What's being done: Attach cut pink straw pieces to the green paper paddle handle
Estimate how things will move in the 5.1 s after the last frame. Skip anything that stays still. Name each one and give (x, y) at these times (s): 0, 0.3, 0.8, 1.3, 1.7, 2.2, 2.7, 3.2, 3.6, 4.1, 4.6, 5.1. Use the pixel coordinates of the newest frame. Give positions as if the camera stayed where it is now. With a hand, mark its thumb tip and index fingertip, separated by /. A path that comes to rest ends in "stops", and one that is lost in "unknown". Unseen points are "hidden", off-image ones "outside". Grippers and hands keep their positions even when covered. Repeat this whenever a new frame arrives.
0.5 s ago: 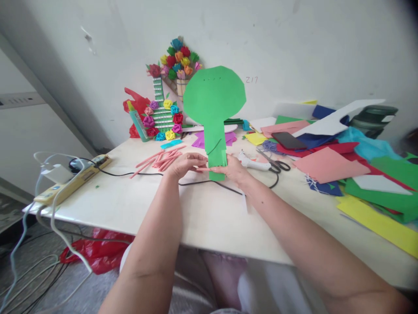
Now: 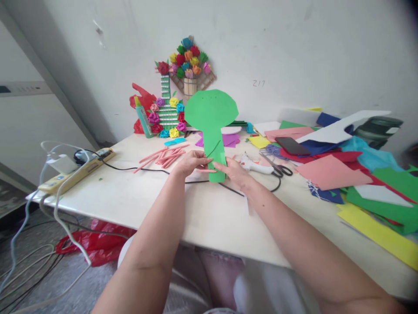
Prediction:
green paper paddle: (212, 123) (207, 119) (209, 117) (209, 116) (208, 112) (212, 113) (206, 114) (200, 113) (203, 110) (201, 111) (189, 111) (185, 112)
long pink straw piece: (206, 171) (206, 169) (208, 168) (209, 167) (209, 165) (209, 164) (209, 167) (208, 166) (209, 167) (208, 167) (206, 163) (206, 161)
left hand: (212, 161)/(209, 163) (212, 159)/(208, 162) (214, 157)/(212, 158) (215, 155)/(213, 157) (216, 154)/(212, 154) (210, 148)/(210, 156) (212, 158)/(209, 160) (213, 156)/(208, 159) (216, 156)/(209, 159) (215, 155)/(208, 159) (210, 152)/(205, 155) (208, 151)/(206, 154)
right hand: (213, 165)/(213, 160) (215, 165)/(217, 156) (215, 166)/(220, 156) (219, 160)/(219, 156) (220, 159)/(219, 154) (221, 158)/(219, 159) (220, 160)/(217, 160) (220, 159)/(221, 158) (219, 159)/(220, 162) (216, 161)/(218, 165) (211, 171)/(216, 173) (217, 166)/(219, 169)

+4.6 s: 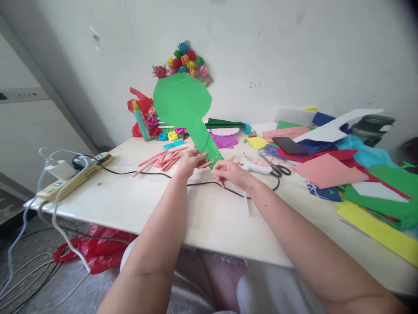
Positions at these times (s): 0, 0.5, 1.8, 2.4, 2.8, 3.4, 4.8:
green paper paddle: (187, 113) (183, 115) (209, 122) (213, 120) (213, 120) (215, 122) (219, 129)
short pink straw piece: (221, 181) (226, 176) (227, 170) stops
left hand: (209, 154)/(204, 157) (207, 153)/(205, 156) (211, 159)/(209, 161) (213, 161)/(210, 163) (212, 161)/(210, 163) (213, 162)/(210, 164) (212, 165)/(211, 166)
right hand: (211, 173)/(215, 174) (216, 168)/(218, 170) (225, 165)/(224, 170) (223, 167)/(224, 172) (223, 166)/(224, 173) (222, 163)/(224, 154) (226, 157)/(230, 159)

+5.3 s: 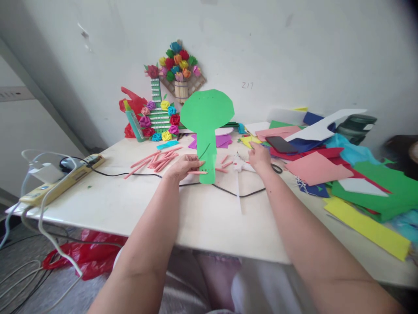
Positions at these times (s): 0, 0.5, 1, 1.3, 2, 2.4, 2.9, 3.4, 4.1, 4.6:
green paper paddle: (207, 123) (201, 122) (188, 120) (183, 123) (186, 124) (187, 124) (195, 121) (200, 122) (202, 119) (203, 119)
long pink straw piece: (198, 172) (197, 170) (194, 166) (192, 164) (192, 165) (193, 165) (195, 168) stops
short pink straw piece: (221, 171) (221, 171) (221, 171) (221, 171) (221, 171) (222, 164) (216, 162) (211, 166) (209, 168) (208, 168)
left hand: (204, 163)/(200, 166) (203, 161)/(200, 163) (199, 157)/(196, 159) (198, 155)/(193, 158) (197, 157)/(192, 160) (198, 157)/(194, 160) (202, 159)/(199, 159) (203, 160)/(202, 159) (203, 160)/(204, 156) (202, 160)/(205, 155)
right hand: (250, 151)/(246, 144) (256, 152)/(256, 152) (250, 151)/(247, 150) (248, 152)/(240, 148) (221, 169)/(223, 170) (224, 165)/(223, 165) (219, 164)/(217, 163) (216, 166)/(212, 166) (216, 168)/(213, 168) (215, 169)/(209, 168)

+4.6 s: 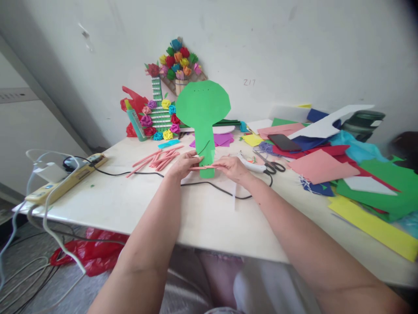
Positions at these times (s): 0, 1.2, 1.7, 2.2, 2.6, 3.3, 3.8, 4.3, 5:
green paper paddle: (204, 117) (204, 119) (204, 120) (204, 121) (202, 121) (202, 136) (205, 145) stops
short pink straw piece: (210, 167) (211, 167) (211, 168) (212, 166) (212, 166) (221, 160) (222, 160) (220, 154) (208, 153)
left hand: (204, 159)/(206, 154) (205, 159)/(207, 155) (205, 160)/(207, 156) (205, 159)/(206, 156) (204, 159)/(205, 155) (205, 161)/(206, 160) (205, 162)/(199, 164) (221, 156)/(220, 159) (212, 150)/(211, 153)
right hand: (216, 167)/(210, 167) (216, 169)/(210, 168) (216, 167)/(210, 169) (215, 170)/(210, 168) (215, 166)/(213, 166) (221, 161)/(219, 161) (221, 162)/(219, 161) (220, 158)/(222, 153) (250, 168)/(249, 160)

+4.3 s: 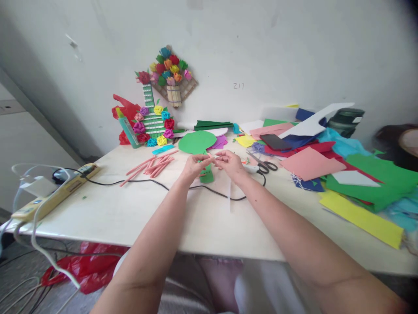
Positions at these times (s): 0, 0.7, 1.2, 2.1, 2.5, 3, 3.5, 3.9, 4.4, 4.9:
short pink straw piece: (212, 158) (201, 158) (203, 159) stops
white hot glue gun: (246, 167) (237, 163) (243, 153) (230, 153) stops
left hand: (214, 159)/(214, 162) (205, 154)/(205, 157) (208, 160)/(206, 160) stops
right hand: (213, 161)/(216, 156) (244, 169)/(242, 161) (242, 154)/(244, 152) (224, 162)/(224, 163) (224, 163)/(223, 163) (224, 163)/(222, 163) (224, 161)/(224, 160) (223, 163)/(224, 164) (224, 161)/(226, 162) (223, 163)/(226, 166)

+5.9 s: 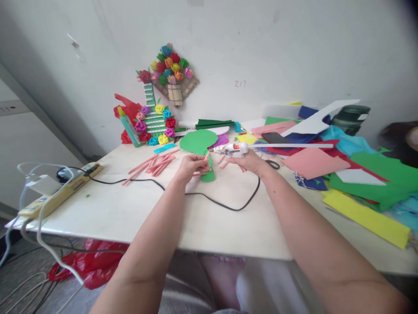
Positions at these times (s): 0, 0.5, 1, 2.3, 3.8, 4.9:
short pink straw piece: (206, 157) (196, 153) (198, 157) (201, 159) stops
white hot glue gun: (234, 150) (231, 158) stops
left hand: (209, 162)/(207, 161) (199, 156)/(197, 157) (202, 161)/(198, 160) (204, 164)/(201, 164) stops
right hand: (225, 160)/(229, 162) (227, 167)/(234, 170) (224, 172)/(234, 173) stops

